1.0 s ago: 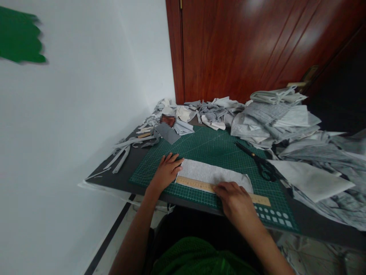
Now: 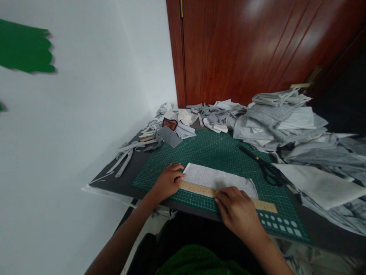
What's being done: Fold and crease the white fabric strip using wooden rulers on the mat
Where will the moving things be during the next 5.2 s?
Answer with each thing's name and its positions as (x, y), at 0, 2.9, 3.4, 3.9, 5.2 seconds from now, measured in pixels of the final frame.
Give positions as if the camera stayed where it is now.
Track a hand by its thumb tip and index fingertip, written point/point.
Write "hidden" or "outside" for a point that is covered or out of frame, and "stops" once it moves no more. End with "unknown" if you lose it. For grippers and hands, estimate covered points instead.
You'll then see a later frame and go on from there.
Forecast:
left hand: (182, 176)/(186, 179) (185, 174)/(186, 163) (185, 175)/(187, 164) (185, 175)/(188, 164) (185, 178)/(186, 170)

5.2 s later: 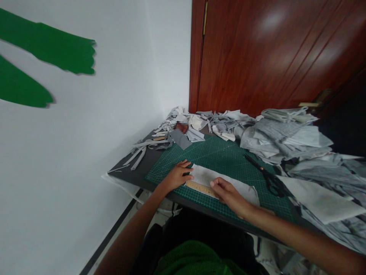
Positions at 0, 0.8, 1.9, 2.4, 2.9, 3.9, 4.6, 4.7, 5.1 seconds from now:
pink tailor's chalk: (212, 184) (214, 190) (213, 190) (220, 192) hidden hidden hidden hidden hidden
right hand: (210, 183)/(215, 190) (214, 190)/(216, 195) (215, 191)/(208, 189) (219, 190)/(215, 187) (253, 208)/(250, 199) unknown

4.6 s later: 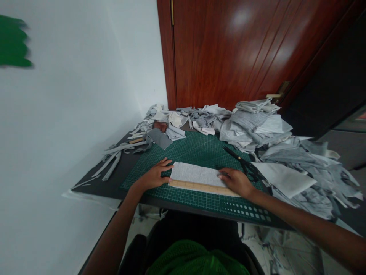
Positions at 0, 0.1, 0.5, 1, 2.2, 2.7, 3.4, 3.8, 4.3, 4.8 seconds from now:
right hand: (220, 175)/(218, 173) (221, 175)/(218, 173) (212, 191)/(210, 189) (210, 192)/(209, 190) (210, 191)/(210, 191) (209, 191)/(210, 191) (231, 187)/(230, 191) (231, 189)/(232, 194) (232, 188)/(231, 192) (233, 192)/(230, 192)

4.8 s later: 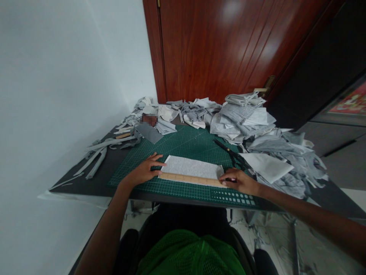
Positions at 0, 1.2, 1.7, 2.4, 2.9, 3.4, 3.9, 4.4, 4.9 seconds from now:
pink tailor's chalk: (229, 180) (232, 180) (233, 178) (197, 177) (172, 176) (174, 176) (173, 171) (167, 174) (177, 165)
left hand: (162, 172)/(165, 166) (163, 173)/(166, 166) (161, 173)/(166, 166) (160, 175)/(166, 167) (160, 175)/(166, 168) (162, 178)/(166, 170) (160, 180)/(164, 175) stops
right hand: (221, 183)/(219, 183) (223, 181)/(219, 182) (223, 182)/(219, 181) (168, 174)/(168, 177) (168, 178)/(168, 181) (168, 179)/(168, 182) (167, 174)/(168, 175) (167, 176)/(161, 178) (175, 167)/(175, 167)

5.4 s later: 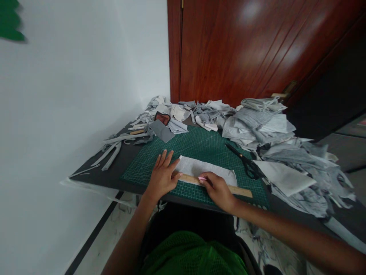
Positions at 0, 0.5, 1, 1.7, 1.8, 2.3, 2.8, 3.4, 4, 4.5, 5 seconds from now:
pink tailor's chalk: (202, 179) (207, 178) (209, 179) (206, 177) (206, 178) (220, 163) (215, 166) (173, 172) hidden hidden hidden
left hand: (179, 174)/(181, 164) (198, 181)/(203, 184) (198, 184)/(204, 185) (197, 183)/(203, 186) (197, 183)/(203, 187) (198, 182)/(203, 185) (199, 182)/(203, 185) (196, 184)/(202, 185) stops
right hand: (201, 180)/(198, 180) (205, 178)/(204, 180) (208, 177)/(207, 179) (204, 176)/(204, 179) (204, 176)/(204, 178) (216, 163)/(219, 165) (213, 168)/(214, 169) (177, 172)/(173, 176) (176, 173)/(170, 177) (176, 173)/(171, 177) (175, 175)/(173, 180)

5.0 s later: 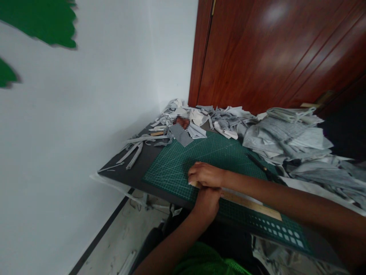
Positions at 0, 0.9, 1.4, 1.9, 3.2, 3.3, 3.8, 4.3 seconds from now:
pink tailor's chalk: hidden hidden (190, 181) (204, 163) (199, 160) stops
left hand: (218, 193)/(223, 195) (218, 194)/(223, 195) (219, 193)/(223, 193) (214, 191)/(219, 186) (217, 191)/(218, 186) (216, 191)/(219, 186) (217, 191)/(220, 184) (217, 192)/(220, 183)
right hand: (196, 181)/(194, 185) (194, 180)/(195, 185) (194, 178)/(192, 184) (204, 161)/(204, 164) (199, 158)/(200, 162) stops

